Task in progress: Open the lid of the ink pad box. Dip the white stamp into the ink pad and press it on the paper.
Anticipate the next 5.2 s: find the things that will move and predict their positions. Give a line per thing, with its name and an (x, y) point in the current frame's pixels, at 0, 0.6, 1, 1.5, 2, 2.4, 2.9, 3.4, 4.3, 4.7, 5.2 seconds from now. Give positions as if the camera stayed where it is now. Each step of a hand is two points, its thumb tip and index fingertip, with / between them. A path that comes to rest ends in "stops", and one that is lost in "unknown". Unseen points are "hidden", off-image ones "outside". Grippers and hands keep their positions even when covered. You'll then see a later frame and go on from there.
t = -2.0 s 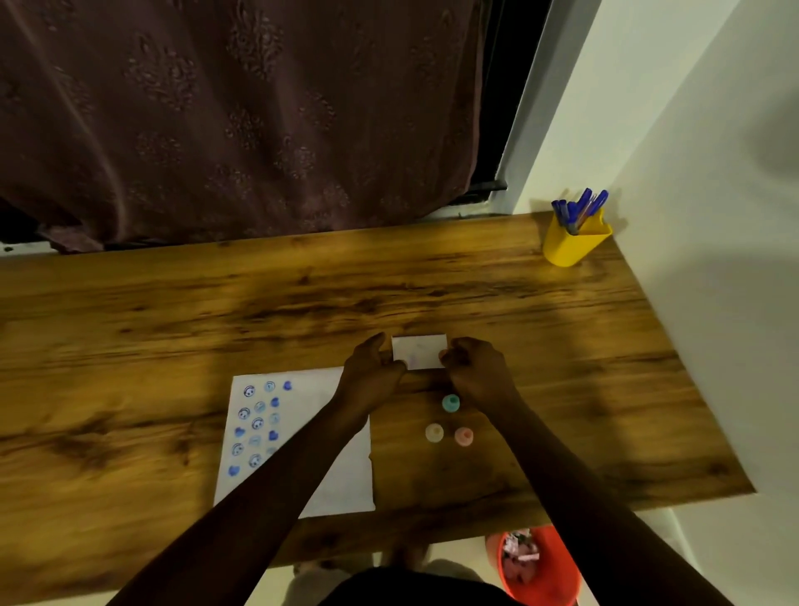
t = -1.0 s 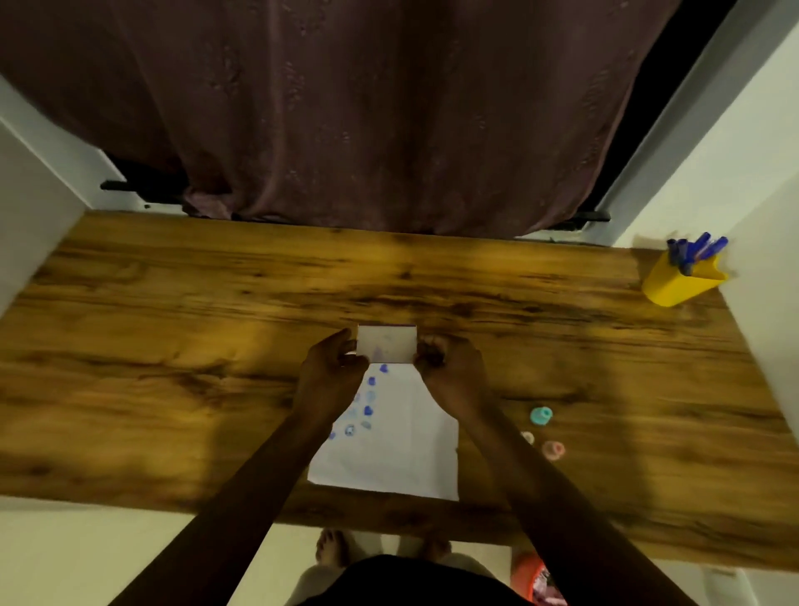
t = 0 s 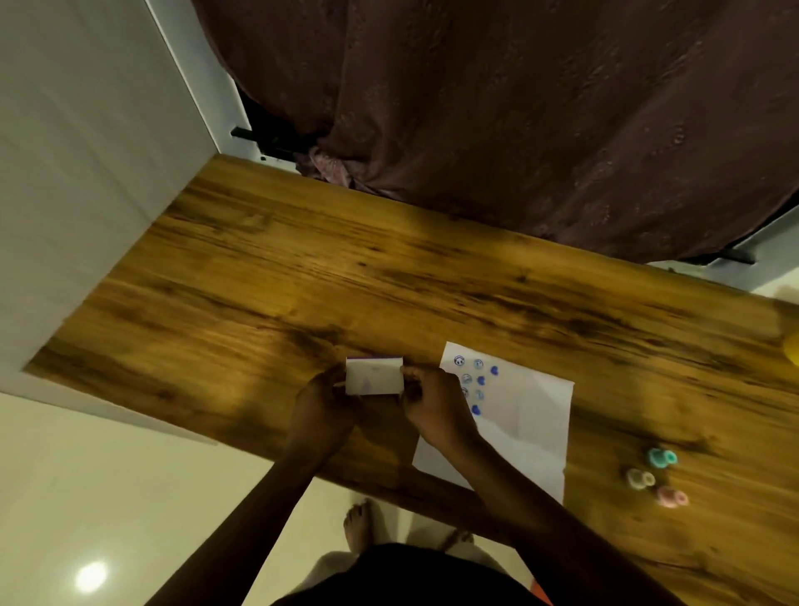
ink pad box with white lid: (375, 376) (379, 377) (381, 375) (376, 373) (377, 362) (377, 364) (380, 368) (375, 360) stops
white stamp: (639, 479) (639, 479) (639, 479) (639, 479) (639, 479) (639, 479) (639, 479) (631, 463) (614, 433) (576, 413) (522, 387)
white stamp cap: hidden hidden hidden hidden hidden hidden hidden hidden hidden (576, 414) (474, 379)
left hand: (356, 401)/(351, 369) (363, 401)/(371, 366) (365, 388)/(371, 363) (361, 349)/(373, 344) (361, 328)/(375, 321) (365, 328)/(376, 320) (394, 338)/(403, 319) (545, 405)/(555, 395) (606, 447)/(641, 430) (570, 426)/(581, 406) (476, 390)/(474, 377)
right hand: (405, 387)/(401, 364) (403, 394)/(401, 367) (406, 393)/(403, 371) (400, 384)/(403, 371) (399, 392)/(406, 373) (400, 395)/(404, 376) (424, 396)/(422, 374) (579, 427)/(581, 405) (630, 440)/(630, 432) (599, 425)/(588, 416) (530, 397)/(528, 376)

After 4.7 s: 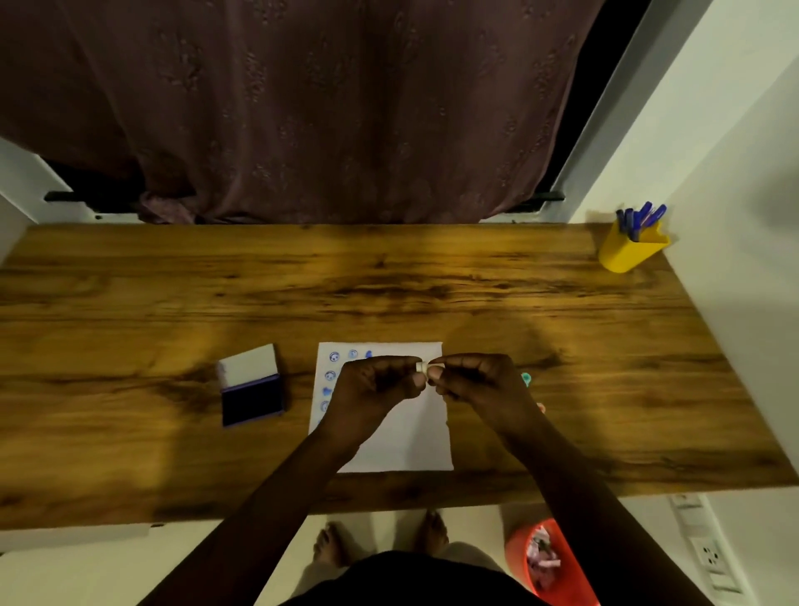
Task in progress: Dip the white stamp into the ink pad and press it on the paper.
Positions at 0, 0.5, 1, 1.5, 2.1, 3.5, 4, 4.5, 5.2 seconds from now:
white stamp: (427, 367) (368, 361) (269, 387) (244, 399) (247, 399) (321, 441) (322, 441) (349, 389) (394, 407)
white stamp cap: (418, 367) (319, 368) (191, 401) (176, 415) (201, 405) (254, 404) (271, 405) (312, 408) (383, 409)
left hand: (417, 380)/(421, 359) (318, 376)/(323, 365) (195, 406)/(195, 396) (180, 420)/(180, 410) (201, 413)/(205, 400) (254, 414)/(254, 395) (276, 413)/(269, 395) (307, 406)/(316, 397) (377, 396)/(385, 392)
right hand: (436, 370)/(429, 366) (370, 367)/(369, 348) (270, 392)/(271, 378) (246, 397)/(244, 387) (251, 396)/(244, 387) (313, 446)/(320, 427) (314, 447)/(320, 425) (346, 401)/(354, 386) (397, 414)/(395, 396)

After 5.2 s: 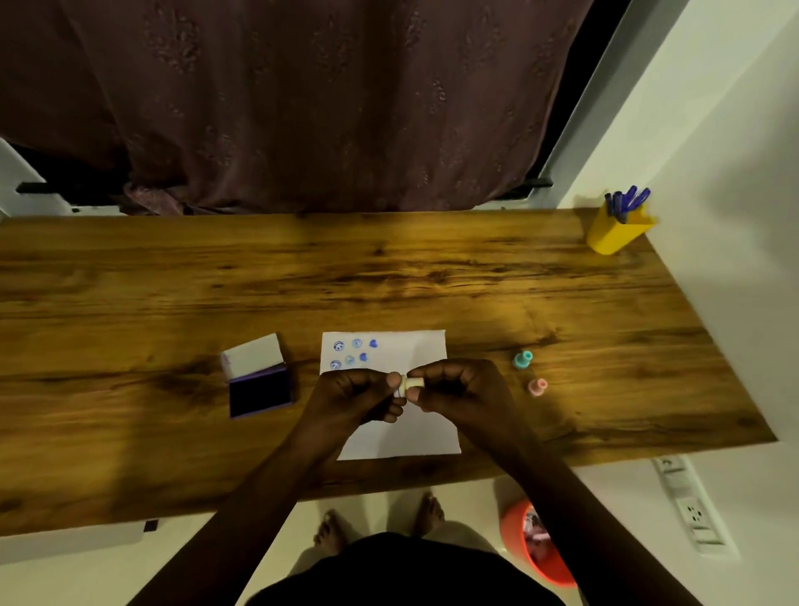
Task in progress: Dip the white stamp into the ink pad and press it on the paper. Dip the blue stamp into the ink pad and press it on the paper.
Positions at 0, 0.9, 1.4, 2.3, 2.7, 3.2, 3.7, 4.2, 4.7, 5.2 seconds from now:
white stamp: (411, 385) (525, 323) (536, 327) stops
blue stamp: (523, 360) (523, 360) (523, 360) (484, 334) (421, 345) (393, 343) (303, 363) (268, 383) (270, 385) (267, 370)
blue stamp cap: hidden hidden hidden hidden (417, 344) (355, 356) (236, 385) (198, 409) (209, 405) (213, 397)
left hand: (396, 374)/(400, 372) (427, 357)/(431, 356) (440, 353)/(446, 352) (431, 350)/(432, 337) (417, 352)/(417, 336) (358, 364)/(359, 353) (232, 392)/(240, 383) (196, 415)/(208, 411) (208, 409)/(219, 404) (214, 399)/(227, 390)
right hand: (414, 391)/(410, 375) (529, 327)/(523, 316) (535, 327)/(537, 312) (489, 326)/(491, 323) (432, 342)/(427, 334) (396, 342)/(394, 329) (300, 368)/(304, 351) (264, 387)/(261, 375) (267, 390)/(261, 372) (261, 375)/(263, 361)

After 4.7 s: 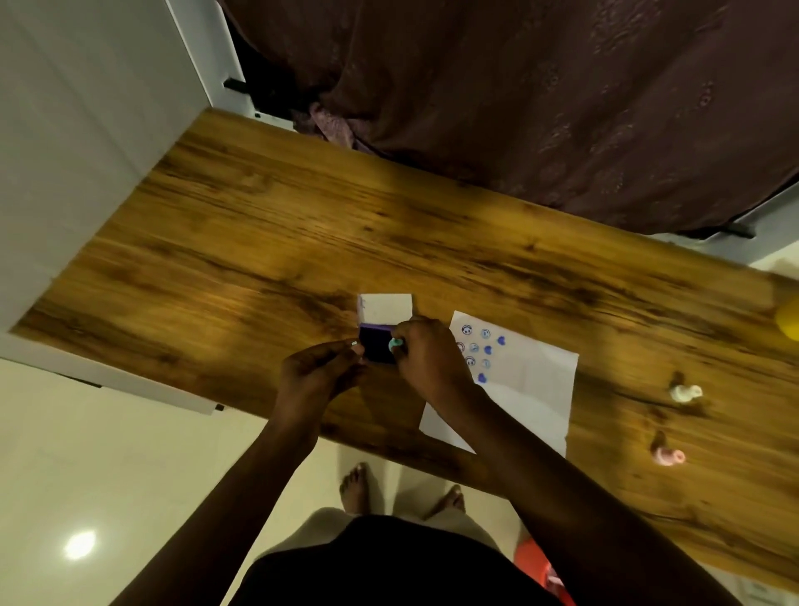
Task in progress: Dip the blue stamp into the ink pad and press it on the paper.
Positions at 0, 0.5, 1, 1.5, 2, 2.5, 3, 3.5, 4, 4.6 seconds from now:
blue stamp: (396, 344) (404, 330) (450, 346) (473, 402) (461, 404) (497, 382) (543, 376) (572, 380) (617, 391) (701, 420)
blue stamp cap: (355, 345) (365, 340) (433, 354) (458, 358) (459, 358) (477, 359) (531, 378) (570, 382) (619, 393) hidden
left hand: (355, 349)/(361, 347) (368, 344)/(374, 338) (426, 344)/(436, 331) (455, 351)/(459, 335) (457, 349)/(462, 341) (476, 350)/(478, 346) (535, 363)/(534, 365) (577, 369)/(565, 375) (620, 381)/(619, 390) (634, 387)/(628, 385)
right hand: (397, 349)/(394, 329) (402, 334)/(405, 321) (457, 354)/(459, 335) (473, 410)/(475, 391) (457, 413)/(460, 387) (491, 387)/(498, 378) (555, 389)/(558, 367) (588, 392)/(590, 373) (640, 403)/(635, 387) (708, 423)/(715, 418)

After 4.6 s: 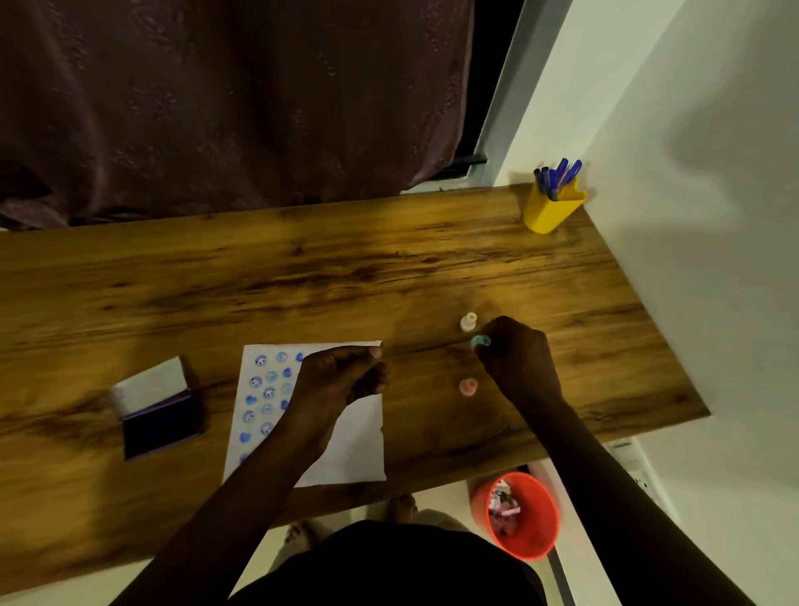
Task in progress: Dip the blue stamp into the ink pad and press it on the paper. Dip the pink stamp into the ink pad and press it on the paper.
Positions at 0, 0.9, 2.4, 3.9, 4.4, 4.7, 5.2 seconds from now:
pink stamp: (468, 387) (468, 387) (312, 390) (171, 417) (162, 413) (214, 398) (292, 430)
pink stamp cap: hidden hidden (291, 394) (54, 459) (66, 450) (113, 441) (159, 426)
left hand: (376, 354)/(383, 352) (383, 361)/(391, 358) (287, 402)/(291, 380) (49, 468)/(71, 454) (63, 464)/(81, 444) (108, 456)/(124, 432) (157, 438)/(159, 415)
right hand: (480, 343)/(484, 335) (478, 345)/(485, 332) (295, 372)/(302, 378) (154, 420)/(155, 411) (149, 417)/(152, 407) (188, 410)/(199, 398) (272, 445)/(276, 425)

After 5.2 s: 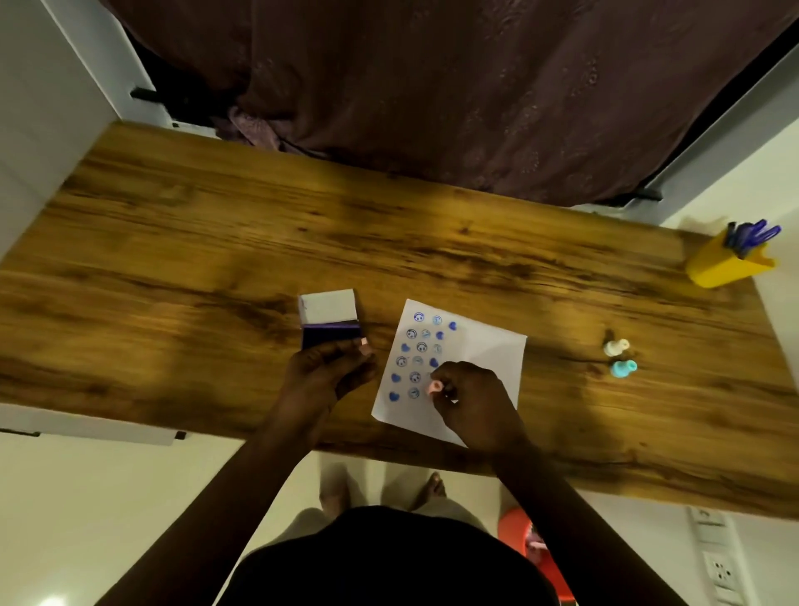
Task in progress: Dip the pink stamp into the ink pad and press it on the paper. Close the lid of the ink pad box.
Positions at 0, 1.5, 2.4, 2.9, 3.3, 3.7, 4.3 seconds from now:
pink stamp: (436, 387) (481, 339) (509, 336) (553, 351) (620, 361) (616, 357) hidden
pink stamp cap: (365, 342) (453, 342) (490, 337) hidden hidden hidden hidden
left hand: (365, 351)/(363, 333) (453, 334)/(455, 339) (484, 331)/(487, 339) (517, 336)/(512, 347) (530, 354)/(530, 358) (532, 355)/(534, 355) (515, 342)/(512, 340)
right hand: (430, 393)/(433, 377) (474, 347)/(476, 330) (506, 340)/(503, 327) (546, 357)/(545, 342) (611, 359)/(610, 363) (610, 354)/(610, 358) (588, 327)/(589, 316)

